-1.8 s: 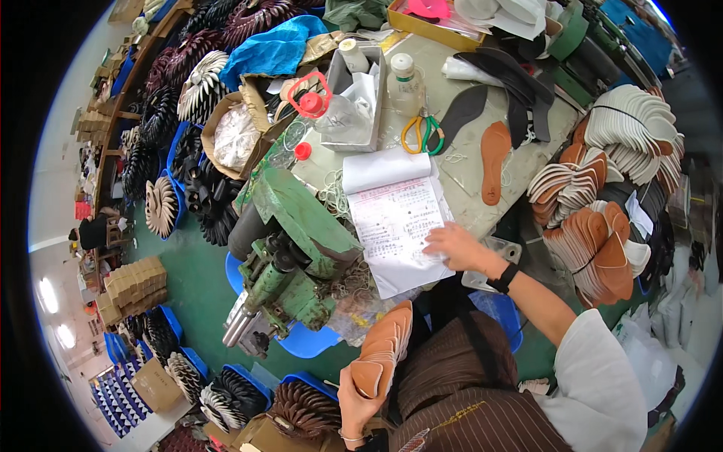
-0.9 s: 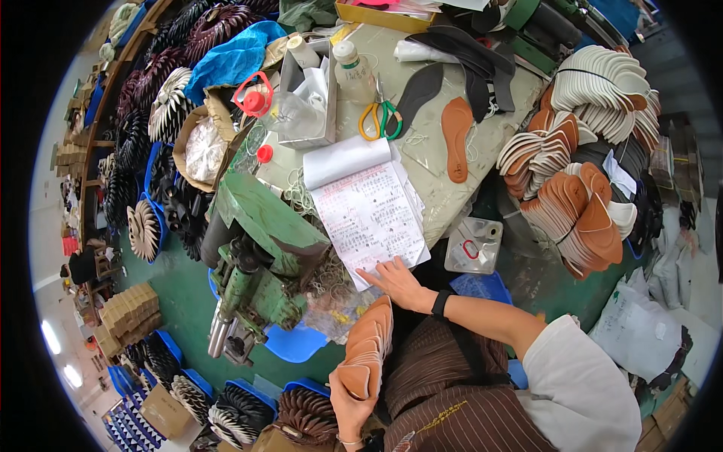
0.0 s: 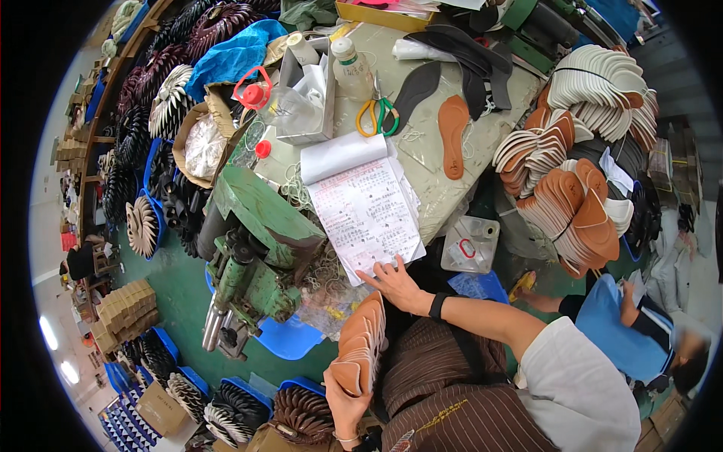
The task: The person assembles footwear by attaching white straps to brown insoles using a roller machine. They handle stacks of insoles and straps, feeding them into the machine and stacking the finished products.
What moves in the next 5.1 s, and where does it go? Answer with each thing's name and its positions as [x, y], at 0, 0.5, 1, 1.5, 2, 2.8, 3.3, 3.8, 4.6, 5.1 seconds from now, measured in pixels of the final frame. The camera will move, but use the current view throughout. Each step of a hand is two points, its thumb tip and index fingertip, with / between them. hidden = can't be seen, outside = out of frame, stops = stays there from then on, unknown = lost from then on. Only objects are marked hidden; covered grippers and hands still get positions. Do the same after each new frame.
handwritten paper notepad: [363, 210] [363, 210] [363, 210] [363, 210] [363, 210] [359, 210] [341, 210] [352, 196] [347, 183] [347, 183]
right hand: [382, 285]/[359, 270] [381, 287]/[356, 274] [380, 285]/[360, 264] [381, 284]/[351, 271] [379, 284]/[351, 271] [380, 266]/[387, 262] [374, 103]/[382, 102] [382, 225]/[364, 184] [368, 265]/[340, 252] [370, 267]/[342, 253]

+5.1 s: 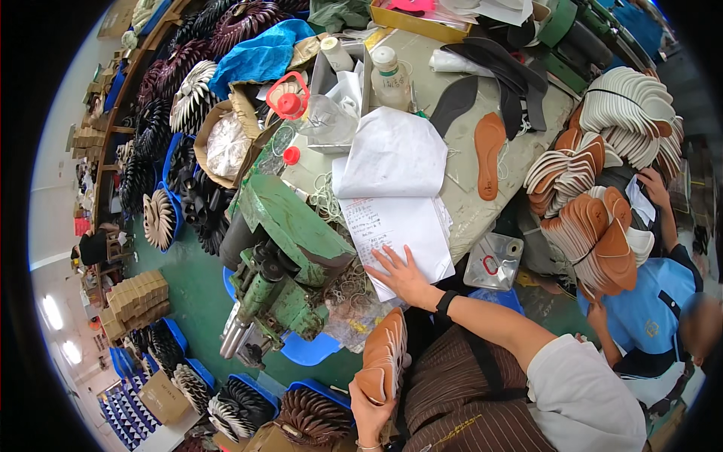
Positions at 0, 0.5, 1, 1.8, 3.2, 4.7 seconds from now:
small stack of brown and white insoles: [382, 357] [383, 357] [383, 356] [383, 357] [406, 273] [505, 436]
left hand: [395, 397]/[365, 376] [394, 396]/[365, 375] [395, 395]/[365, 375] [395, 395]/[365, 375] [414, 333]/[383, 306] outside
right hand: [395, 281]/[368, 266] [394, 281]/[367, 265] [393, 279]/[367, 265] [393, 280]/[367, 265] [468, 207]/[471, 198] [460, 350]/[464, 345]

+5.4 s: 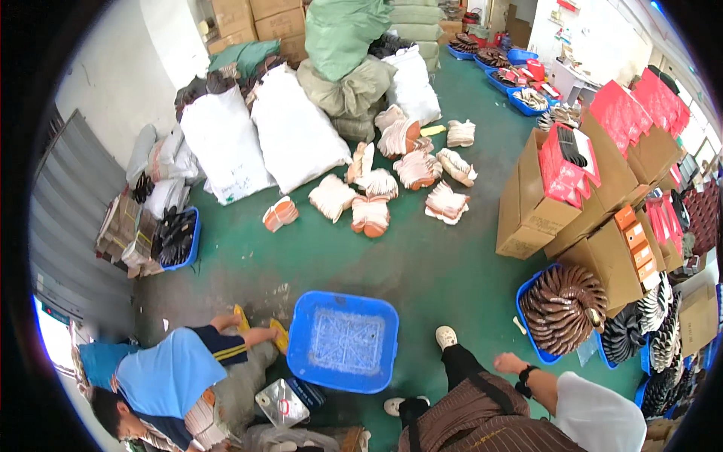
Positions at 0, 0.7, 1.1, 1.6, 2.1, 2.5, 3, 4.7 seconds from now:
left hand: outside [573, 86]/[589, 79] [528, 35]/[530, 36] [468, 37]/[466, 41] [405, 123]/[398, 123] [378, 118]/[371, 120] [365, 92]/[361, 96] [379, 114]/[375, 121]
right hand: [500, 362]/[501, 363] [490, 261]/[486, 261] [514, 249]/[512, 252] [492, 200]/[492, 204] [440, 165]/[440, 170] [432, 157]/[435, 162] [390, 59]/[390, 60] [428, 115]/[421, 120]

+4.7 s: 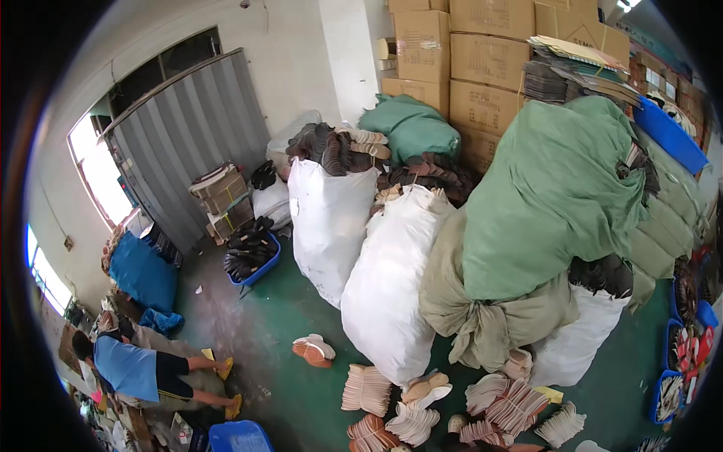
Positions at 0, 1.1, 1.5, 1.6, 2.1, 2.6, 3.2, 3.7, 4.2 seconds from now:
left hand: outside outside outside outside outside outside [210, 444]/[207, 441] [263, 429]/[264, 426] outside/[289, 449]
right hand: [503, 447]/[497, 437] outside outside outside outside [419, 416]/[418, 416] [301, 427]/[300, 426] outside [359, 451]/outside

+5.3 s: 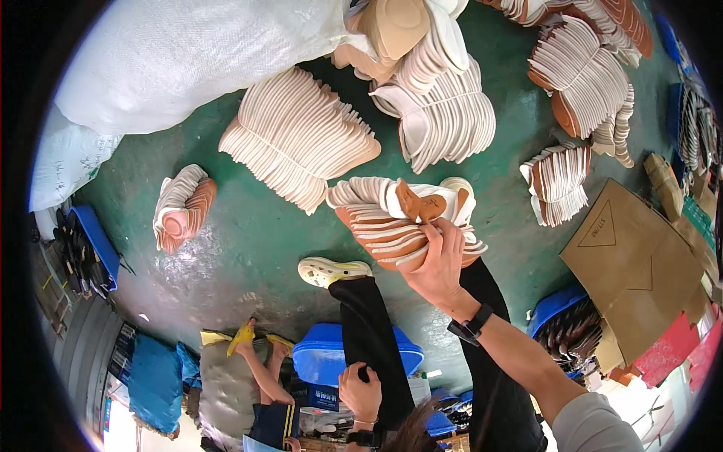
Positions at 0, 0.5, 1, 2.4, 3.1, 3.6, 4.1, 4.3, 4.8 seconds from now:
large tied bundle of brown and white insoles: [401, 221] [365, 330] outside outside outside outside outside outside outside
left hand: [368, 370]/[363, 366] [349, 371]/[309, 335] outside outside outside outside outside outside outside
right hand: [409, 253]/[427, 224] [431, 389]/[471, 315] unknown

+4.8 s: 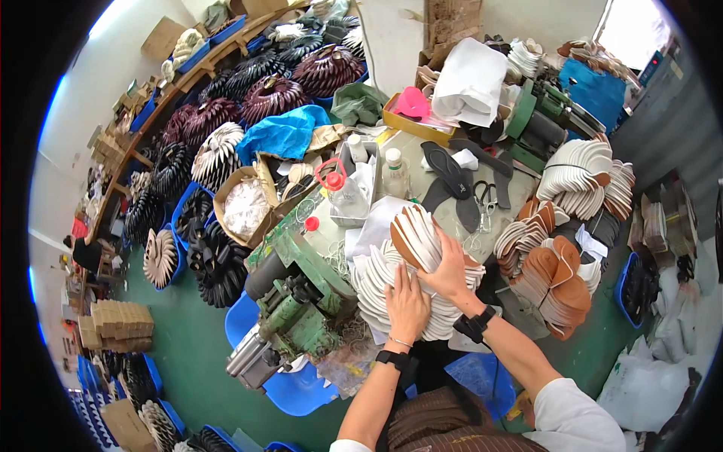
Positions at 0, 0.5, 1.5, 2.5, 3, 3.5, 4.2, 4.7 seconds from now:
large tied bundle of brown and white insoles: [413, 275] [397, 279] [436, 264] stops
fanned handful of brown insoles: hidden [490, 221] [339, 374] [250, 416] [249, 407] [234, 424] [250, 424] [252, 414]
single brown insole: hidden hidden hidden hidden hidden [295, 386] [249, 345] hidden
single brown insole: hidden hidden hidden hidden hidden hidden [280, 395] [226, 347]
left hand: [423, 292]/[414, 271] [433, 284]/[429, 264] [329, 413]/[312, 379] [268, 435]/[258, 419] [264, 428]/[252, 411] [230, 431]/[228, 419] [253, 433]/[245, 417] [262, 424]/[254, 412]
right hand: [415, 273]/[435, 232] [517, 251]/[502, 219] [374, 393]/[357, 345] [269, 437]/[267, 412] [270, 425]/[268, 403] [307, 396]/[304, 382] [295, 396]/[294, 385] [268, 423]/[267, 404]

